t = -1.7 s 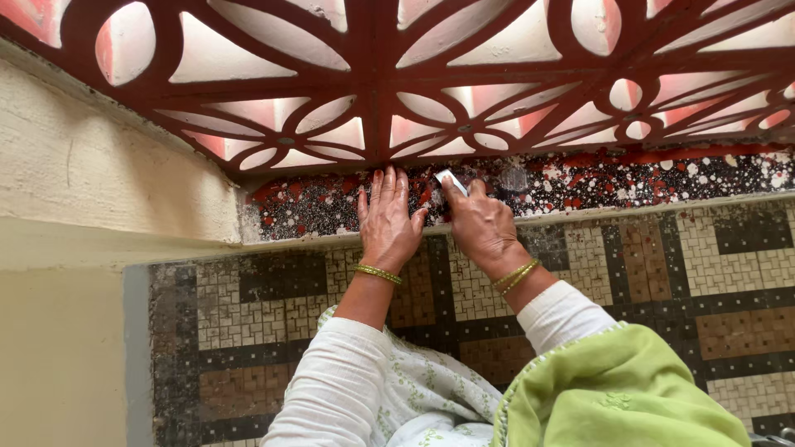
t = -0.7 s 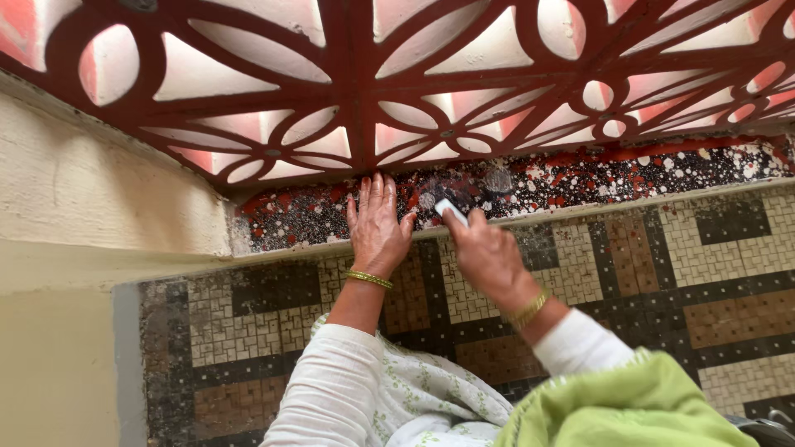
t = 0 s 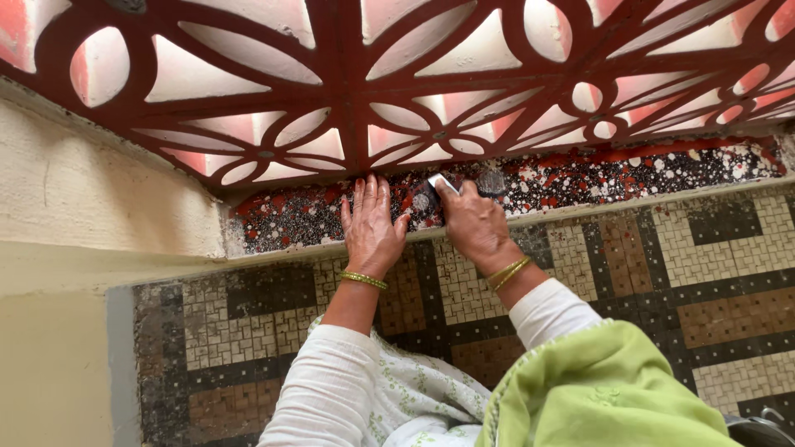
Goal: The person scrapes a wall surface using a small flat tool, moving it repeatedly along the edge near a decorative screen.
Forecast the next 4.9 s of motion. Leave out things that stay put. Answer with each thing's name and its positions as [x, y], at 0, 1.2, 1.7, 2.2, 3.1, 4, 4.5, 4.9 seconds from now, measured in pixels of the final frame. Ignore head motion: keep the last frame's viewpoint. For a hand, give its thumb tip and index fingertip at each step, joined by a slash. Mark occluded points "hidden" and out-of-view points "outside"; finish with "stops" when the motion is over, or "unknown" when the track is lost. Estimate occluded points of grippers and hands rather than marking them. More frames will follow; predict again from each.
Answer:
small flat metal scraper: [443, 185] [451, 184] [458, 179] [462, 200] [472, 203] [450, 199] [450, 193] [461, 202]
left hand: [409, 215]/[380, 175] [409, 217]/[380, 176] [409, 215]/[380, 176] [409, 216]/[381, 175] [410, 216]/[382, 175] [426, 216]/[403, 175] stops
right hand: [449, 200]/[441, 186] [456, 195]/[449, 182] [460, 193]/[455, 171] [464, 214]/[458, 198] [473, 220]/[467, 204] [452, 215]/[449, 194] [449, 204]/[443, 191] [467, 214]/[456, 196]

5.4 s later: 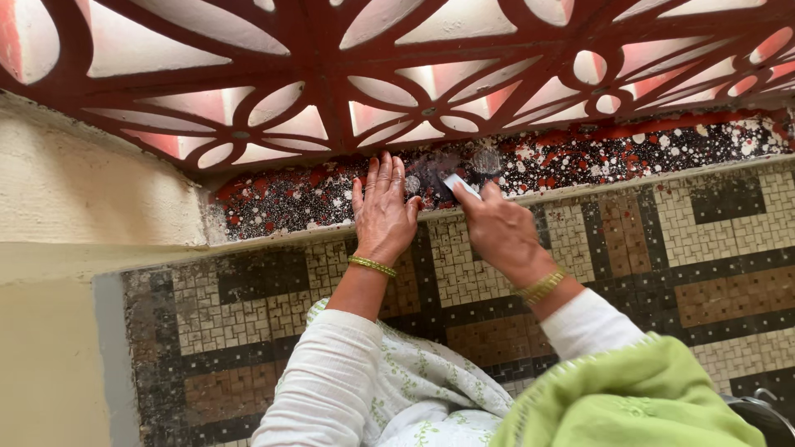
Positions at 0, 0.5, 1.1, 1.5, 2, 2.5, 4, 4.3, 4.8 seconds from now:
small flat metal scraper: [462, 187] [461, 207] [439, 200] [435, 201] [439, 208] [424, 204] [430, 189] [434, 203] [431, 184]
left hand: [419, 200]/[396, 157] [415, 199]/[399, 157] [414, 198]/[397, 155] [410, 198]/[396, 156] [405, 193]/[396, 155] [402, 192]/[397, 155] [394, 195]/[399, 157] stops
right hand: [469, 204]/[457, 182] [462, 224]/[447, 209] [448, 216]/[429, 198] [449, 220]/[427, 201] [455, 228]/[429, 208] [443, 218]/[415, 201] [447, 206]/[429, 189] [442, 219]/[426, 198] [447, 198]/[429, 180]

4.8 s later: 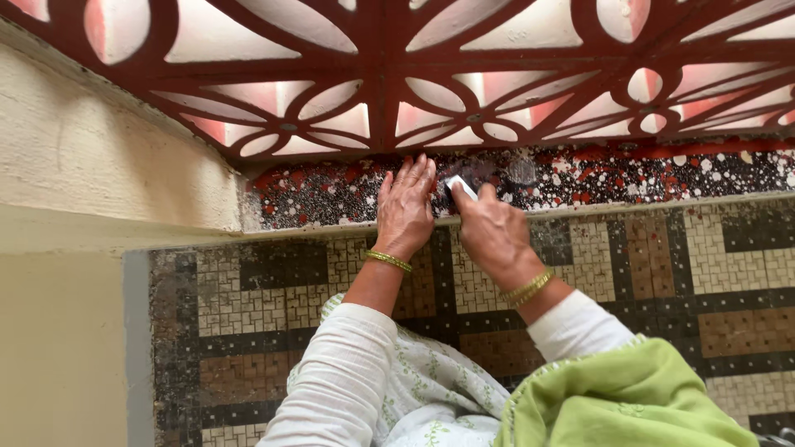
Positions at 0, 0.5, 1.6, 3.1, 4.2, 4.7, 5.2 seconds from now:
small flat metal scraper: [462, 189] [461, 178] [454, 191] [456, 181] [480, 199] [487, 217] [478, 196]
right hand: [478, 204]/[461, 185] [471, 195]/[456, 177] [470, 207]/[450, 184] [476, 202]/[458, 183] [497, 218]/[476, 195] [497, 228]/[480, 209] [484, 213]/[471, 194]

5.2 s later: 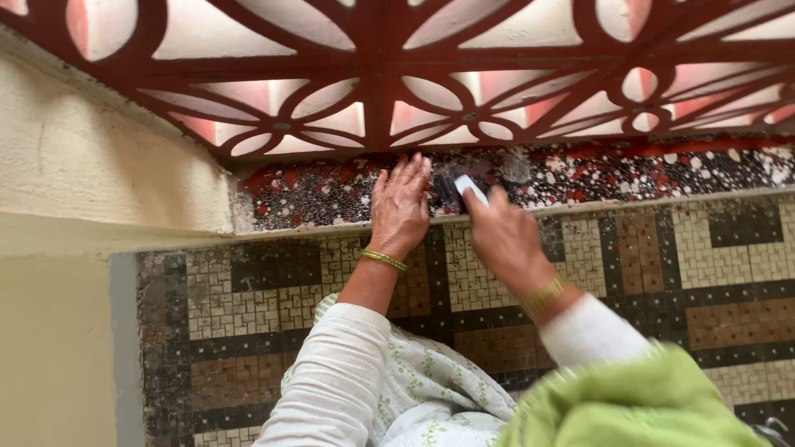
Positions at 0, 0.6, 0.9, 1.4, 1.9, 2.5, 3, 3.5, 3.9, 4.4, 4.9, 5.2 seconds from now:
small flat metal scraper: [471, 190] [571, 256] [494, 256] [505, 283] [516, 276] [505, 289] [496, 300] [494, 278] [512, 244] [629, 215] [555, 245] [699, 321]
left hand: [423, 191]/[426, 158] [441, 203]/[445, 174] [487, 238]/[499, 234] [531, 256]/[536, 262] [511, 283]/[515, 278] [487, 299]/[503, 295] [472, 307]/[503, 298] [493, 289]/[485, 286] [517, 230]/[525, 224] [469, 217]/[455, 174] [478, 216]/[457, 170] [533, 222]/[563, 180]
right hand: [477, 207]/[464, 188] [565, 274]/[574, 238] [499, 295]/[518, 244] outside [723, 393]/[717, 393] [420, 243]/[407, 207] [549, 197]/[583, 154] [489, 226]/[508, 175] [518, 252]/[526, 228] [621, 233]/[621, 201] [553, 263]/[557, 230] [692, 330]/[709, 302]

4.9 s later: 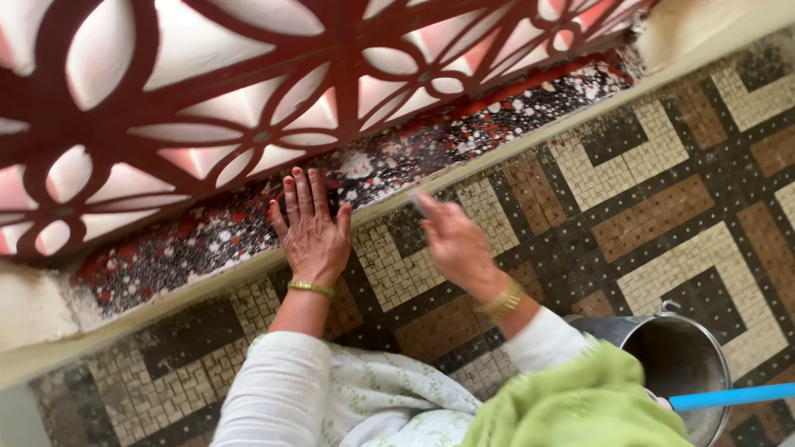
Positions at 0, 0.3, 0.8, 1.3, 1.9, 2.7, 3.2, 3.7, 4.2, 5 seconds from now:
small flat metal scraper: [421, 205] [553, 225] [543, 226] [441, 179] [412, 150] [410, 169] [402, 149] [396, 132] [402, 158] [414, 167]
left hand: [347, 204]/[309, 169] [405, 191]/[413, 144] [438, 154]/[435, 112] [274, 209]/[251, 178] [275, 205]/[260, 177] [279, 206]/[263, 178] stops
right hand: [426, 222]/[417, 191] [550, 234]/[555, 205] [540, 237]/[542, 209] [450, 199]/[438, 179] [412, 166]/[410, 156] [410, 185]/[404, 168] [405, 158]/[408, 150] [401, 137]/[400, 131] [402, 167]/[407, 163] [413, 180]/[412, 170]

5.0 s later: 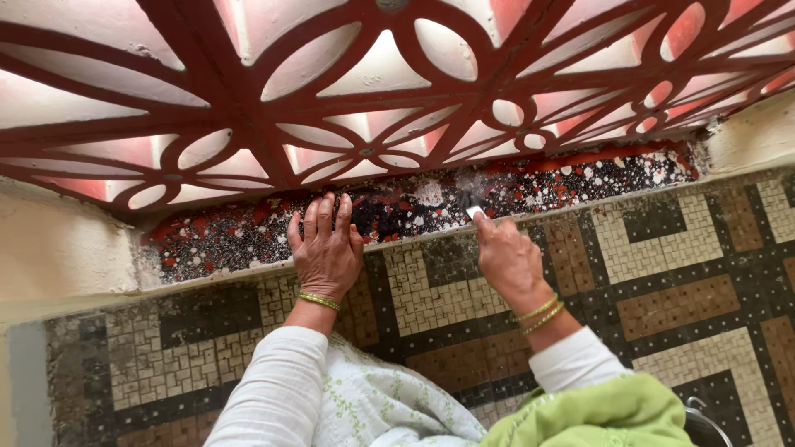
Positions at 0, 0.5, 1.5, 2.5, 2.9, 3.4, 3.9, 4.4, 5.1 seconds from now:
small flat metal scraper: [478, 216] [479, 197] [456, 210] [447, 191] [453, 211] [446, 189] [451, 216] [447, 212] [443, 218]
right hand: [476, 229]/[474, 218] [477, 209]/[478, 203] [452, 222]/[451, 207] [455, 204]/[445, 183] [449, 219]/[448, 202] [445, 199]/[441, 182] [452, 228]/[445, 210] [451, 225]/[444, 205] [454, 231]/[440, 211]

